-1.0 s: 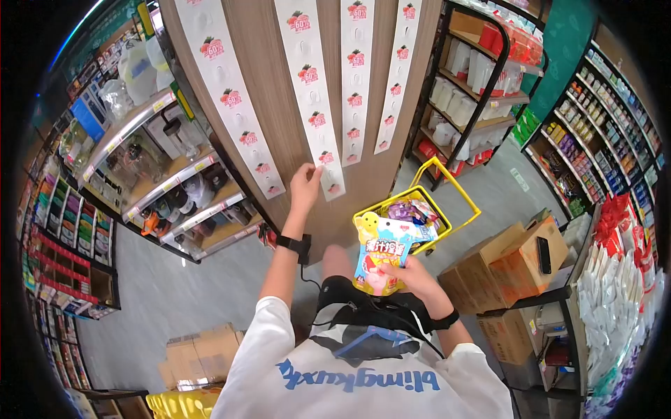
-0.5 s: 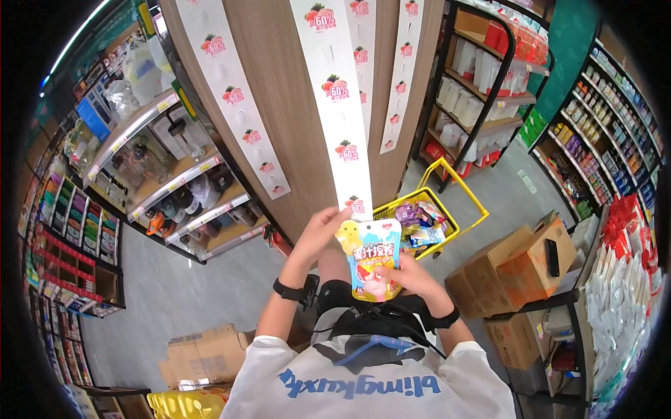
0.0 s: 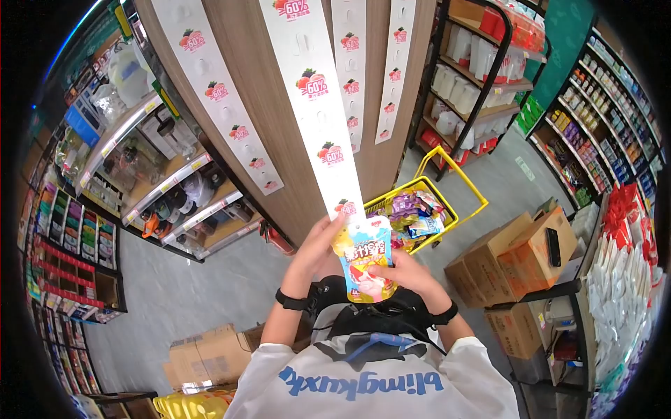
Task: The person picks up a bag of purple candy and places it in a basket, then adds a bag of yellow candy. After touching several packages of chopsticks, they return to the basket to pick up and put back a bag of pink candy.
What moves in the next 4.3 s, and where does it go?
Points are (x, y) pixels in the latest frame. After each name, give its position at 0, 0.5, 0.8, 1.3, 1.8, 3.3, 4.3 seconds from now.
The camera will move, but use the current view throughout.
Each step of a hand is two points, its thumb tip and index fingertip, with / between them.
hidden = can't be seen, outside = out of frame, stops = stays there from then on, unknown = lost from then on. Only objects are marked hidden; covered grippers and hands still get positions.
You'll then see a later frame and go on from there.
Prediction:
blue and yellow candy pouch: (366, 259) (365, 259) (364, 261) (363, 254) (316, 210) (322, 233) (327, 238)
white hanging display strip with strawberry logos: (313, 88) (315, 83) (312, 85) (292, 82) (237, 90) (203, 119) (249, 97)
left hand: (341, 215)/(351, 213) (338, 218)/(350, 215) (334, 219)/(345, 214) (343, 226)/(346, 229) (299, 207)/(302, 214) (300, 220)/(305, 217) (306, 228)/(310, 225)
right hand: (371, 270)/(367, 258) (370, 270)/(366, 258) (370, 274)/(367, 260) (383, 257)/(381, 250) (436, 254)/(432, 254) (403, 239)/(410, 243) (423, 241)/(419, 242)

